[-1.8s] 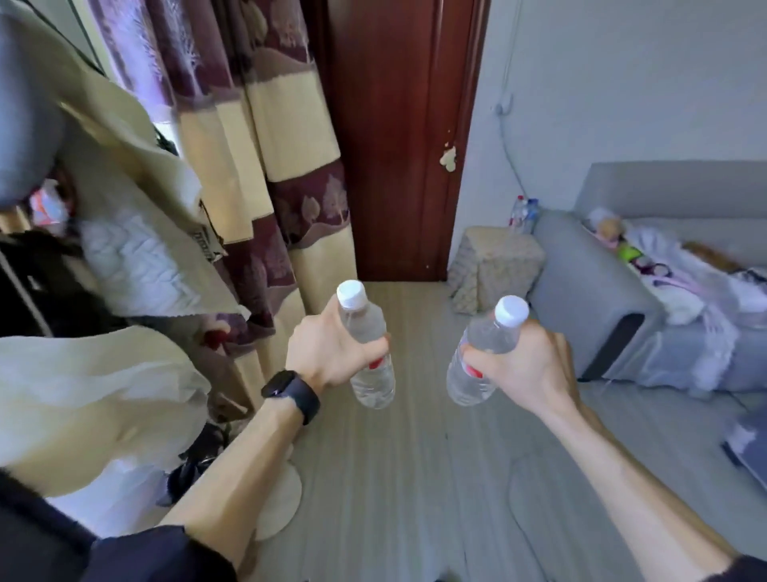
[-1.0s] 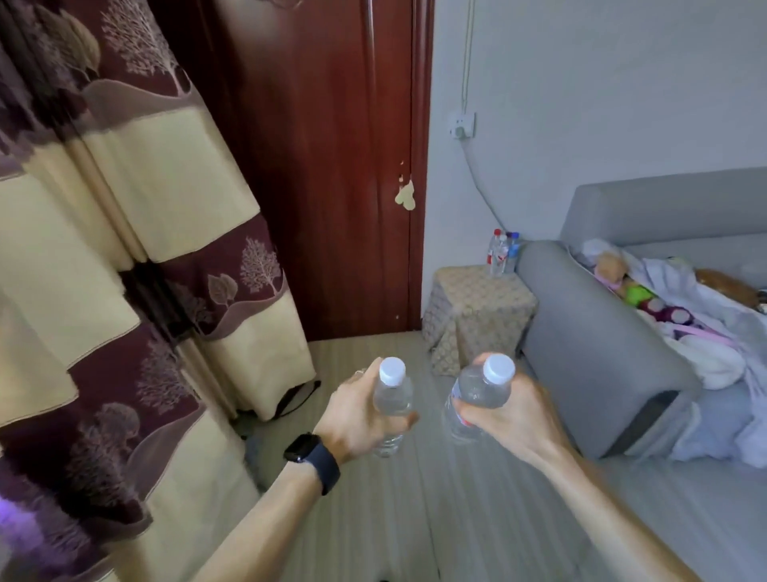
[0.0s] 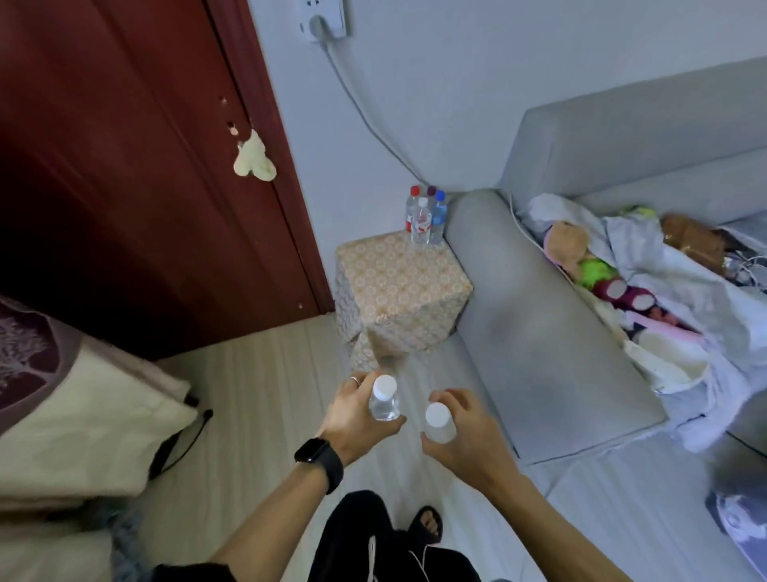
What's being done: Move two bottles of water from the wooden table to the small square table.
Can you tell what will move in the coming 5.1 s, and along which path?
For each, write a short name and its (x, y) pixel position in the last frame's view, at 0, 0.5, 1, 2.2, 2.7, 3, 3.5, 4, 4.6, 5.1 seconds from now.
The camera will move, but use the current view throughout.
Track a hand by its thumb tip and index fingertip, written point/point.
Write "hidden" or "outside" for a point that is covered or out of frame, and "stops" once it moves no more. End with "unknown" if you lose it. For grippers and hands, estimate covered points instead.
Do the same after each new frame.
small white-capped water bottle: (383, 400) (416, 290) (427, 237) (435, 238) (429, 225) stops
small white-capped water bottle: (439, 424) (460, 283) (463, 223) (451, 227) (451, 221) (449, 218) stops
left hand: (405, 418)/(390, 385) (429, 302)/(418, 283) (440, 247)/(426, 235) (447, 243)/(420, 240) (441, 229)/(419, 228) (442, 231)/(420, 228) (439, 232)/(418, 231) (437, 232)/(417, 232) (436, 236)/(417, 231) (425, 236)/(410, 231)
right hand: (423, 441)/(430, 410) (442, 299)/(450, 281) (452, 235)/(455, 223) (444, 232)/(452, 222) (443, 223)/(449, 225) (442, 221)/(447, 221) (442, 223)/(445, 223) (440, 221)/(445, 222) (441, 220)/(445, 221) (457, 222)/(460, 223)

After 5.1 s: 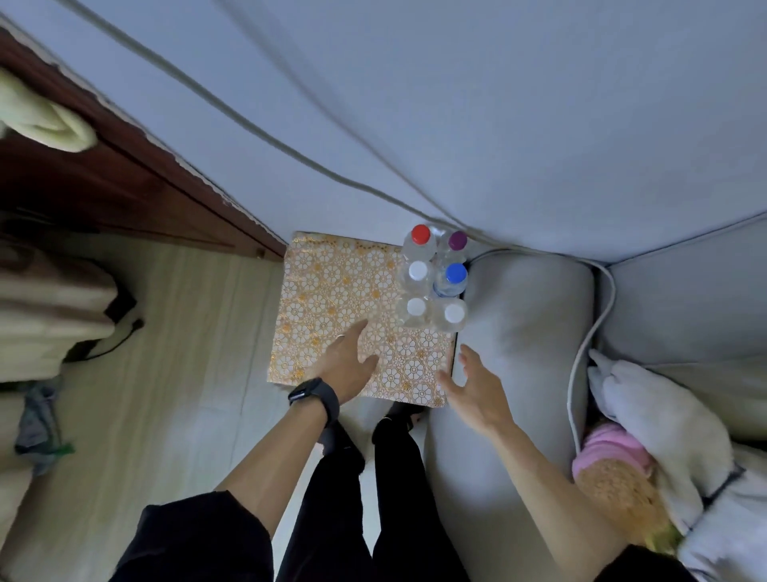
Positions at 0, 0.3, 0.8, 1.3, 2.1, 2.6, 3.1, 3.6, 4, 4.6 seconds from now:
left hand: (375, 353)/(364, 318) (299, 415)/(284, 378) outside unknown
right hand: (438, 370)/(456, 353) (348, 417)/(361, 382) outside unknown

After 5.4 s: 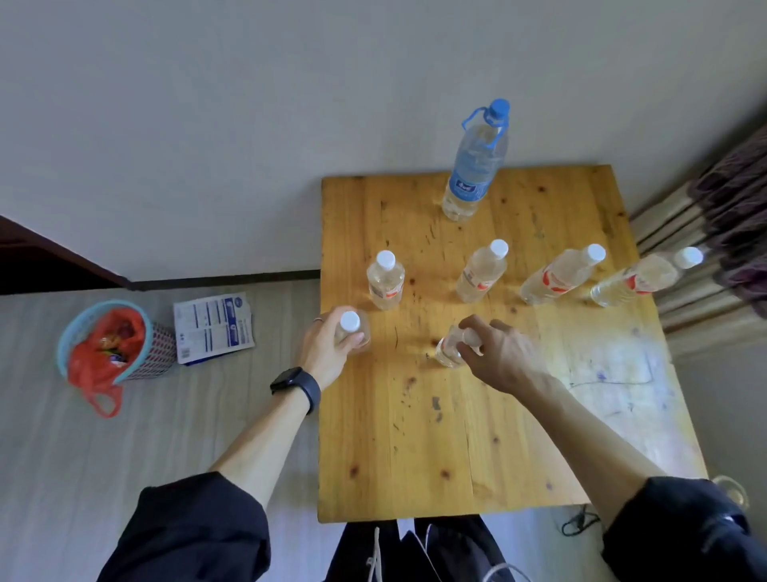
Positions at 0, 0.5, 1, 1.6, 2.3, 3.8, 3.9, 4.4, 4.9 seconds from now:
small white-capped water bottle: (354, 330) (369, 398) (366, 404) (365, 403) (430, 441) hidden hidden hidden hidden
small white-capped water bottle: (457, 347) (427, 395) (428, 402) (427, 401) (498, 492) hidden hidden hidden hidden
left hand: (361, 334)/(356, 315) (377, 407)/(377, 384) (384, 426)/(363, 367) (383, 421)/(367, 381) (442, 478)/(449, 428) unknown
right hand: (460, 343)/(465, 327) (425, 390)/(447, 394) (411, 409)/(453, 389) (404, 421)/(424, 376) (471, 515)/(511, 476) unknown

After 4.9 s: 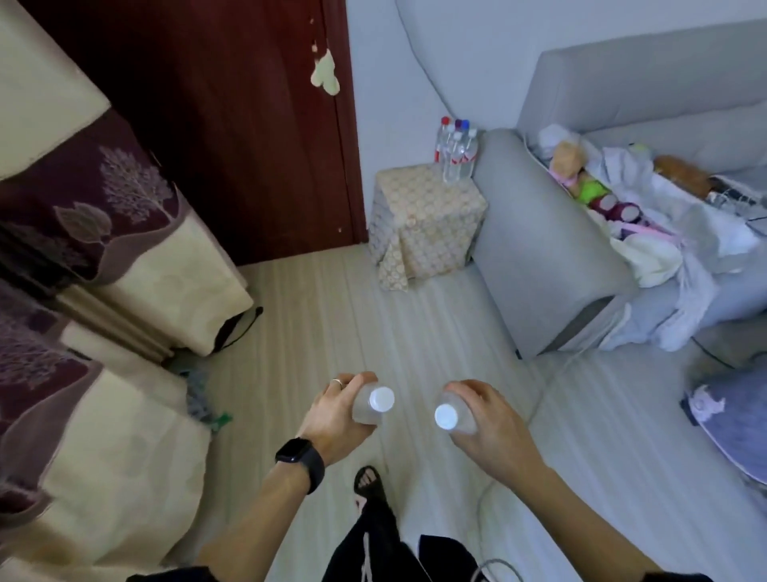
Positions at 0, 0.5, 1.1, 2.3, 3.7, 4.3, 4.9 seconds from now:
small white-capped water bottle: (373, 403) (421, 247) (457, 153) (435, 162) (421, 134) (416, 129) (429, 74)
small white-capped water bottle: (454, 414) (487, 260) (508, 143) (452, 149) (433, 128) (429, 125) (440, 72)
left hand: (377, 419)/(376, 377) (426, 261)/(427, 233) (466, 164)/(457, 144) (440, 166)/(432, 160) (426, 136)/(421, 133) (421, 130)/(412, 126) (431, 79)/(423, 77)
right hand: (449, 430)/(446, 396) (473, 275)/(482, 249) (499, 156)/(503, 139) (451, 159)/(447, 151) (434, 132)/(435, 126) (435, 128)/(430, 118) (460, 71)/(457, 75)

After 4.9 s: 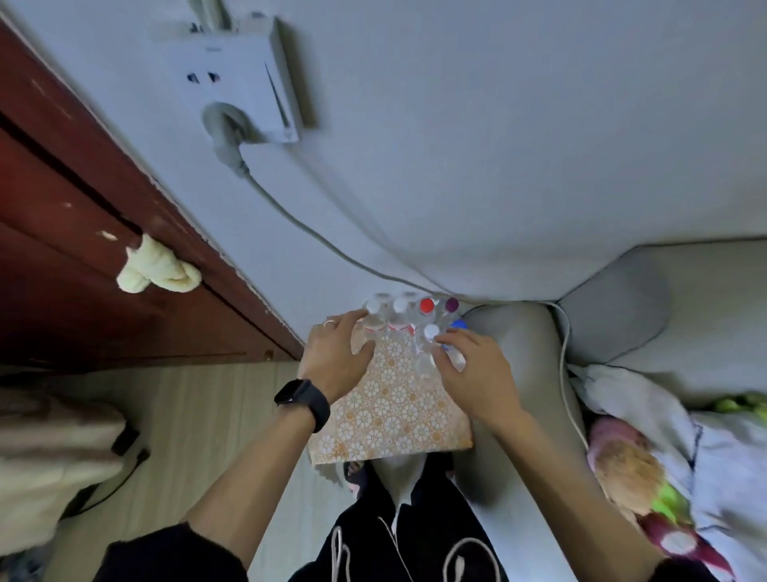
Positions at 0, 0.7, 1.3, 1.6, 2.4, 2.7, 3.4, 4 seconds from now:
left hand: (373, 340)/(364, 311) (204, 449)/(170, 418) unknown
right hand: (437, 347)/(435, 339) (325, 371)/(315, 352) outside unknown

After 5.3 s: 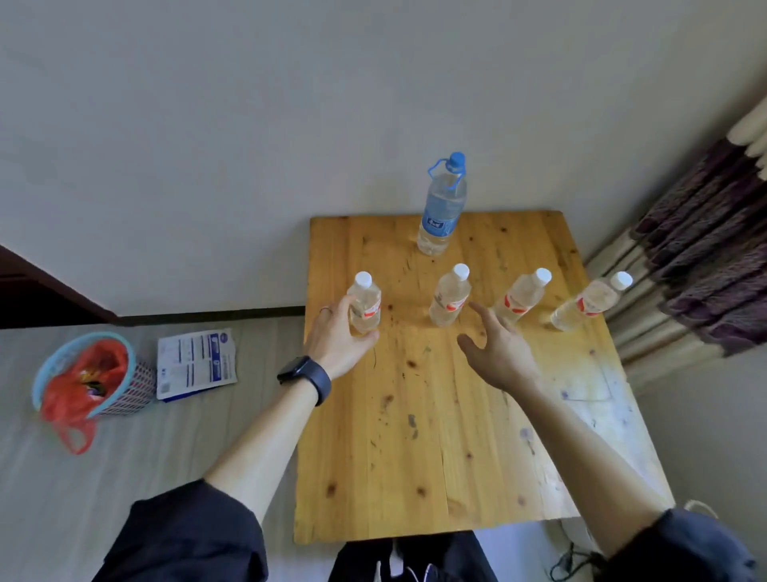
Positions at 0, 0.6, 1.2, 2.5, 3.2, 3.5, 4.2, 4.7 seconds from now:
small white-capped water bottle: (364, 304) (366, 300) (376, 381) (372, 407) (505, 574) outside hidden hidden
small white-capped water bottle: (449, 295) (447, 298) (421, 386) (406, 406) outside outside hidden hidden
left hand: (379, 330)/(360, 298) (374, 279)/(360, 275) (383, 372)/(372, 357) (379, 416)/(375, 390) outside outside unknown
right hand: (461, 337)/(473, 303) (451, 275)/(463, 270) (427, 374)/(445, 370) (397, 414)/(397, 382) outside outside unknown

